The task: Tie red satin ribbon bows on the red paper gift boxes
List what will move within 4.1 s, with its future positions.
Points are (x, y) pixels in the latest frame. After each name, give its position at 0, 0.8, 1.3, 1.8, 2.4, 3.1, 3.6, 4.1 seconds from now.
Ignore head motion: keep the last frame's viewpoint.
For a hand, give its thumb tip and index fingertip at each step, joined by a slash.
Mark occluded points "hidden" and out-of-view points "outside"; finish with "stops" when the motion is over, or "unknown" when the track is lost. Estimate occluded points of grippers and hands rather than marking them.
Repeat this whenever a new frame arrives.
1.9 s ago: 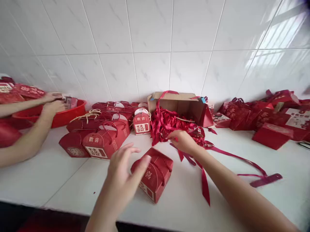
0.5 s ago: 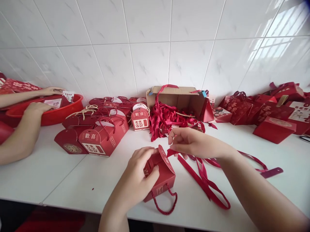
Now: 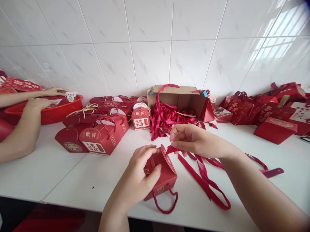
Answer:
small red gift box with rope handle: (161, 174) (162, 173) (161, 174) (161, 174) (161, 172) (158, 169) (164, 165) (169, 169)
red satin ribbon: (213, 187) (216, 186) (213, 189) (213, 188) (212, 187) (202, 173) (194, 162) (185, 167)
left hand: (157, 163)/(162, 151) (162, 165)/(164, 152) (160, 162)/(162, 160) (157, 156)/(161, 159) (156, 154)/(158, 162) (149, 169)/(146, 157) (146, 151)/(143, 147) (149, 157)/(149, 147)
right hand: (173, 146)/(176, 144) (177, 149)/(179, 150) (170, 152)/(172, 153) (172, 150)/(172, 149) (167, 148)/(163, 144) unknown

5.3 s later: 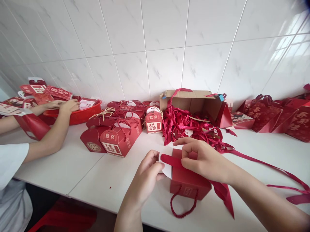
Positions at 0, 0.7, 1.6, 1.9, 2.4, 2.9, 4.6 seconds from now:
red satin ribbon: (213, 182) (213, 180) (213, 181) (215, 181) (216, 183) (172, 152) (189, 160)
left hand: (166, 163)/(166, 162) (165, 155)/(165, 151) (168, 157)/(169, 159) (163, 152)/(163, 157) (166, 149)/(169, 156) (144, 150)/(147, 155) (174, 166)/(181, 174)
right hand: (184, 161)/(193, 169) (183, 152)/(185, 159) (181, 150)/(187, 156) (183, 153)/(184, 159) (185, 155)/(184, 160) (243, 131)/(224, 134) (208, 175)/(200, 156)

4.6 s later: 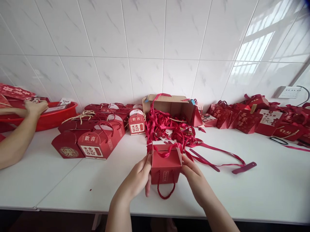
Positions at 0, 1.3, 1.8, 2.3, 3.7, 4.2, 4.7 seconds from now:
small red gift box with rope handle: (166, 165) (160, 175) stops
red satin ribbon: (166, 153) (160, 151) (162, 151) (162, 150) (163, 169) (164, 177) (164, 177)
left hand: (153, 159)/(159, 167) (124, 150)/(125, 151) (120, 147)/(120, 148) (123, 149)/(121, 153) (147, 102)/(147, 104) (143, 96)/(142, 99) (149, 95)/(144, 97)
right hand: (180, 163)/(175, 150) (192, 149)/(193, 152) (196, 146)/(198, 150) (195, 149)/(197, 143) (196, 105)/(192, 95) (195, 107)/(189, 107) (192, 106)/(186, 108)

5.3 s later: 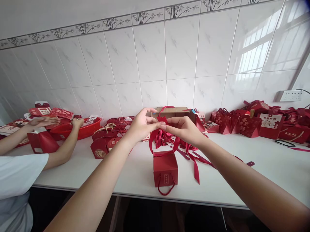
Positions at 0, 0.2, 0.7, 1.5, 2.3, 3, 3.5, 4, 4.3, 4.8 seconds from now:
red satin ribbon: (164, 152) (164, 152) (163, 152) (162, 151) (163, 144) (164, 157) (165, 158) stops
left hand: (165, 123)/(158, 113) (167, 124)/(159, 113) (160, 125)/(160, 122) (156, 123)/(158, 122) (147, 126)/(144, 117) (123, 167)/(127, 160) (162, 159)/(155, 154) (163, 161)/(159, 166) (164, 160)/(159, 165) (161, 159)/(156, 165)
right hand: (163, 128)/(161, 131) (164, 121)/(168, 132) (167, 128)/(161, 131) (168, 129)/(163, 131) (181, 126)/(181, 134) (206, 159)/(208, 165) (171, 152)/(174, 156) (171, 159)/(181, 164) (172, 161)/(182, 163) (173, 157)/(182, 162)

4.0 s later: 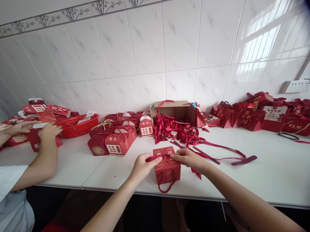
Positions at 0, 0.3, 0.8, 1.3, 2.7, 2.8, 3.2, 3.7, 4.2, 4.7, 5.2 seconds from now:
red satin ribbon: (165, 156) (166, 156) (165, 155) (165, 155) (164, 140) (164, 139) (166, 155) (167, 155) (168, 157) (174, 148) (172, 149)
left hand: (162, 157)/(158, 163) (163, 157)/(157, 162) (160, 156)/(154, 162) (156, 155)/(153, 163) (157, 109)/(165, 105) (157, 109)/(165, 105) (134, 161)/(131, 164) (162, 153)/(156, 159) (162, 155)/(150, 160) (175, 155)/(170, 144) (167, 145)/(163, 136)
right hand: (170, 156)/(181, 160) (171, 158)/(182, 160) (172, 154)/(182, 158) (177, 151)/(184, 156) (164, 109)/(174, 118) (164, 109)/(172, 117) (201, 137)/(214, 144) (173, 154)/(180, 157) (179, 154)/(189, 158) (183, 142)/(179, 144) (173, 151)/(169, 143)

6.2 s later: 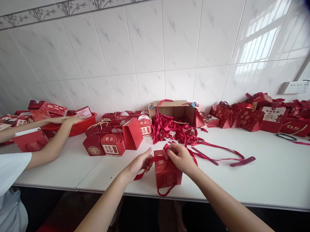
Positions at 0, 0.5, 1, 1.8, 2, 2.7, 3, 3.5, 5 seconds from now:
red satin ribbon: (165, 152) (165, 147) (167, 149) (164, 152) (164, 153) (166, 149) (169, 157) (168, 159) (166, 165)
left hand: (154, 149)/(152, 163) (168, 130)/(165, 136) (164, 150)/(164, 152) (162, 154)/(161, 154) (163, 154)/(161, 154) (168, 155)/(167, 154) (164, 154)/(165, 155) (161, 156)/(164, 157) (159, 164)/(162, 161)
right hand: (167, 151)/(168, 156) (165, 155)/(168, 160) (165, 151)/(171, 161) (164, 156)/(163, 152) (167, 156)/(165, 156) (168, 151)/(166, 157) (173, 154)/(168, 156) (170, 151)/(159, 141) (176, 160)/(163, 168)

